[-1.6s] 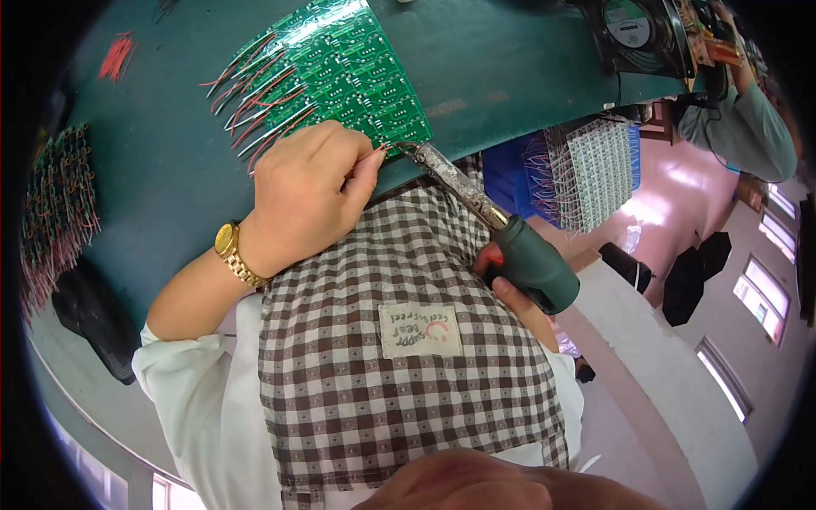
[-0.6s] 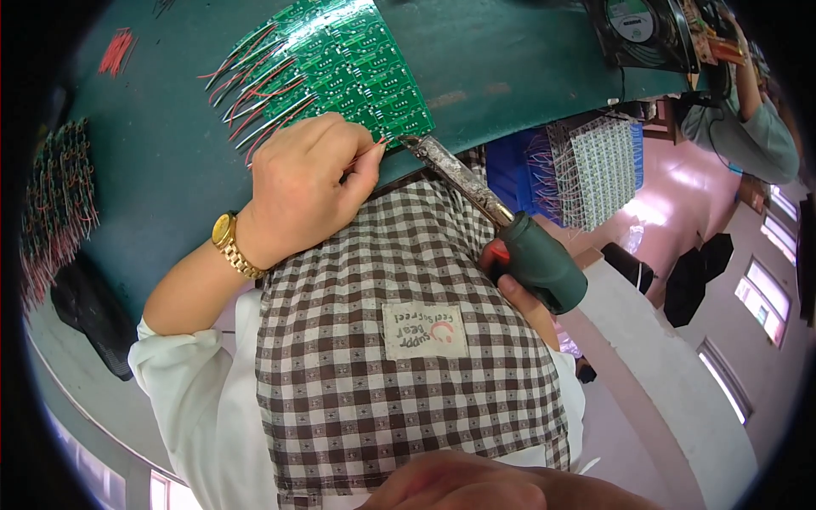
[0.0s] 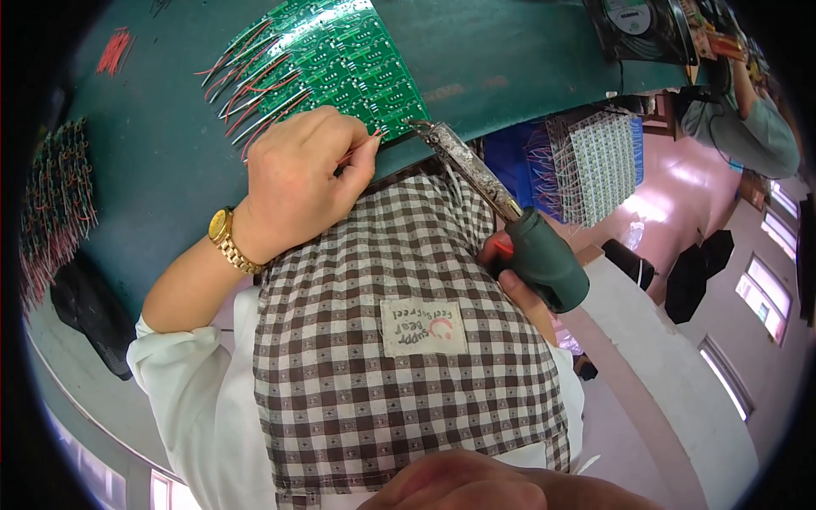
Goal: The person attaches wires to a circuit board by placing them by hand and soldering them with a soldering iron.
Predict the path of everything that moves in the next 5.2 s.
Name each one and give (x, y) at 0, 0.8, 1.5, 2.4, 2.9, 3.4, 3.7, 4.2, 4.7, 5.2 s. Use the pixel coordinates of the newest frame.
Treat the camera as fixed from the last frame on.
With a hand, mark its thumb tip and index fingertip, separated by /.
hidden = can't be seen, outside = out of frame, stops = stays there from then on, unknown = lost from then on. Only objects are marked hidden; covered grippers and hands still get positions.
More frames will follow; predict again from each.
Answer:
soldering gun with dark green handle: (523, 226) (526, 215) (503, 203) (501, 206) (517, 206) (518, 207) (524, 210) (492, 195) (481, 190) (489, 202)
short red wire: (376, 135) (345, 153) stops
short red wire: hidden (372, 117) (371, 114) (366, 117) (367, 120) (366, 121) (361, 123) (356, 127) stops
short red wire: hidden hidden hidden hidden hidden hidden hidden (335, 103) (338, 103) (322, 113)
left hand: (370, 140)/(358, 144) (362, 124)/(347, 123) (357, 120)/(341, 116) (350, 126)/(332, 123) (346, 128)/(328, 126) (340, 132)/(322, 130) (333, 134)/(329, 120) (320, 113)/(318, 108) (322, 112)/(318, 113) (309, 123)/(307, 121)
right hand: (497, 277)/(492, 242) (497, 273)/(489, 237) (482, 268)/(481, 223) (477, 268)/(468, 237) (480, 269)/(481, 219) (477, 267)/(485, 220) (484, 264)/(481, 225) (464, 258)/(459, 219) (457, 253)/(451, 226) (451, 263)/(446, 235)

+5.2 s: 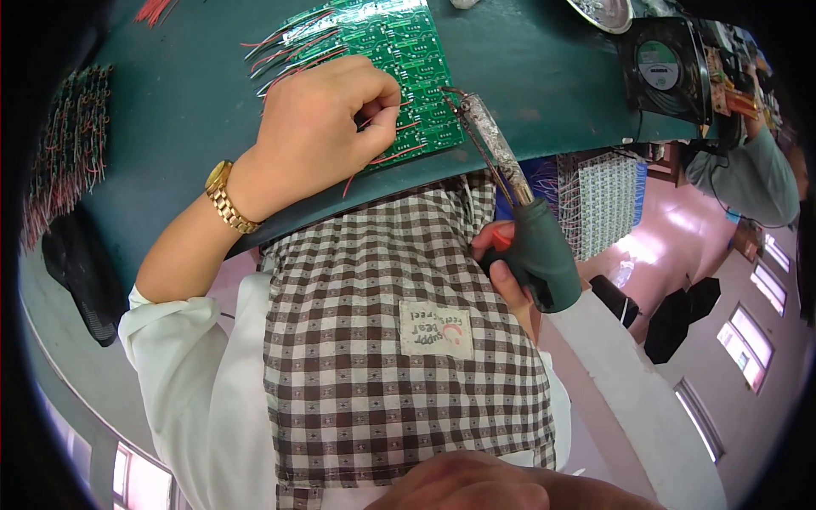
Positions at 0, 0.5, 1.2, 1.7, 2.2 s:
soldering gun with dark green handle: (530, 213) (514, 208) (525, 210) (509, 209) (649, 201)
right hand: (492, 261)/(487, 237) (483, 261)/(481, 237) (489, 264)/(490, 227) (477, 264)/(480, 225) (588, 242)/(608, 193)

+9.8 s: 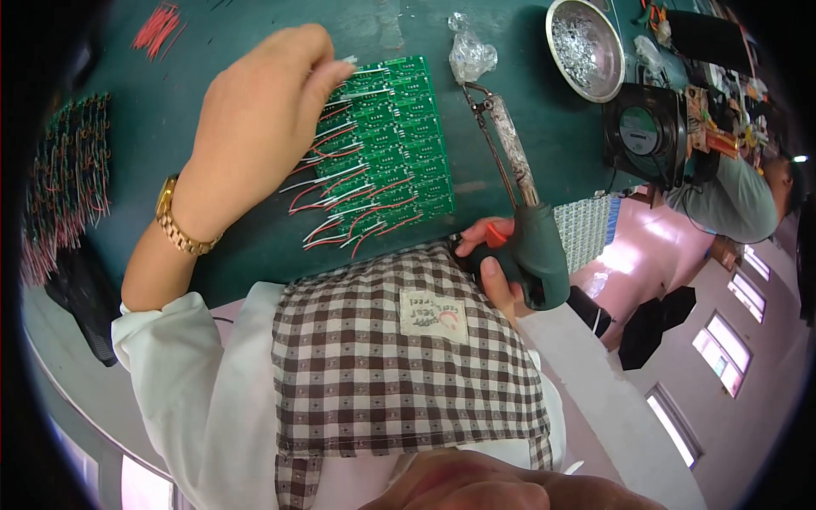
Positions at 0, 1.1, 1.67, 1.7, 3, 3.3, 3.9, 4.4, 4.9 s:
soldering gun with dark green handle: (533, 214) (494, 197) (505, 200) (505, 200) (503, 208) (499, 224) (492, 234) (495, 226) (505, 265)
small bunch of white wires: (348, 60) (404, 99) (396, 98) (397, 98) (415, 111) (410, 130) (408, 144) (403, 136) (425, 191)
left hand: (337, 69)/(313, 69) (395, 103)/(380, 99) (388, 105)/(375, 99) (387, 105)/(375, 99) (405, 116)/(389, 110) (401, 135)/(384, 128) (400, 149)/(383, 143) (394, 141)/(377, 134) (416, 193)/(399, 188)
right hand: (480, 259)/(481, 219) (475, 246)/(472, 220) (477, 250)/(474, 214) (477, 249)/(474, 213) (485, 256)/(481, 233) (478, 270)/(475, 248) (468, 280)/(465, 258) (471, 274)/(468, 249) (476, 308)/(477, 288)

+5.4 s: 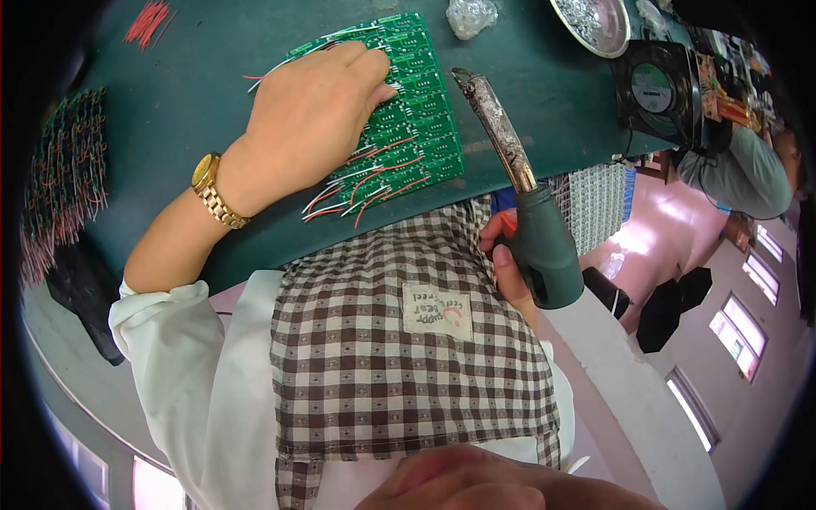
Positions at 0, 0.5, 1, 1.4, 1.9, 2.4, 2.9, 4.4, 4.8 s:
soldering gun with dark green handle: (533, 200) (536, 198) (538, 225) (521, 225) (509, 212) (532, 231) (535, 234) (512, 229) (520, 230)
small bunch of white wires: (394, 87) (410, 88) (424, 133) (396, 149) (388, 133) (391, 147) (385, 142) (399, 152) (391, 153)
left hand: (386, 92)/(366, 82) (399, 94)/(379, 85) (417, 137)/(410, 126) (405, 145)/(402, 141) (394, 128)/(392, 126) (398, 140)/(393, 139) (393, 138)/(388, 135) (407, 148)/(400, 144) (401, 148)/(394, 147)
right hand: (492, 241)/(491, 228) (499, 243)/(500, 219) (504, 266)/(505, 243) (494, 276)/(495, 242) (486, 259)/(485, 235) (498, 268)/(498, 247) (498, 270)/(496, 247) (491, 276)/(489, 246) (493, 280)/(496, 238)

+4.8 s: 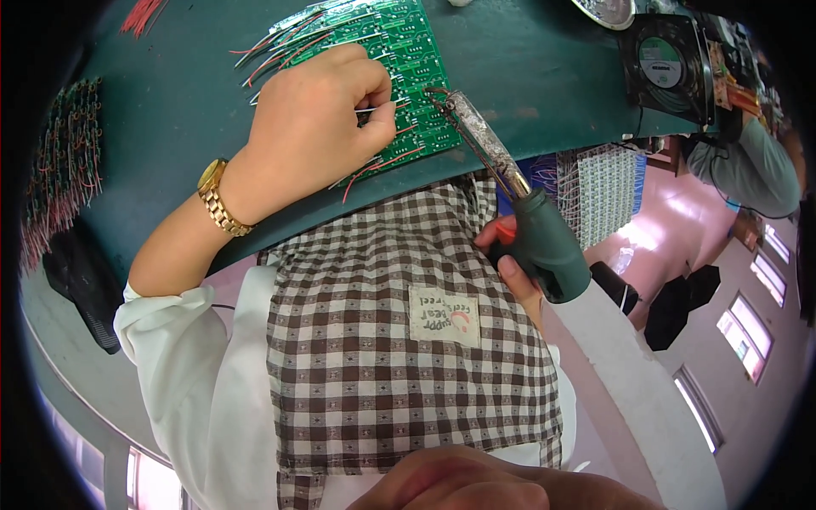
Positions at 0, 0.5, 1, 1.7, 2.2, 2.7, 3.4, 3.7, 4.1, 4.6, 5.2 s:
soldering gun with dark green handle: (530, 204) (529, 208) (545, 237) (572, 222) (547, 218) (545, 214) (531, 211) (541, 215) (545, 214) (548, 219) (530, 225)
short white wires: hidden hidden hidden hidden (397, 132) (390, 130) (392, 132) (391, 132) (385, 130) (373, 132) (386, 149)
left hand: (381, 103)/(373, 102) (371, 102)/(361, 99) outside (402, 8)/outside (408, 124)/(405, 125) (405, 122)/(397, 121) (405, 120)/(401, 121) (404, 120)/(399, 121) (399, 116)/(392, 120) (391, 120)/(388, 119) (403, 137)/(395, 137)
right hand: (498, 264)/(501, 215) (495, 268)/(499, 218) (505, 297)/(508, 256) (534, 270)/(535, 248) (522, 273)/(520, 235) (518, 276)/(517, 228) (513, 261)/(509, 241) (517, 263)/(513, 240) (516, 264)/(513, 236) (518, 270)/(516, 240) (509, 275)/(508, 247)

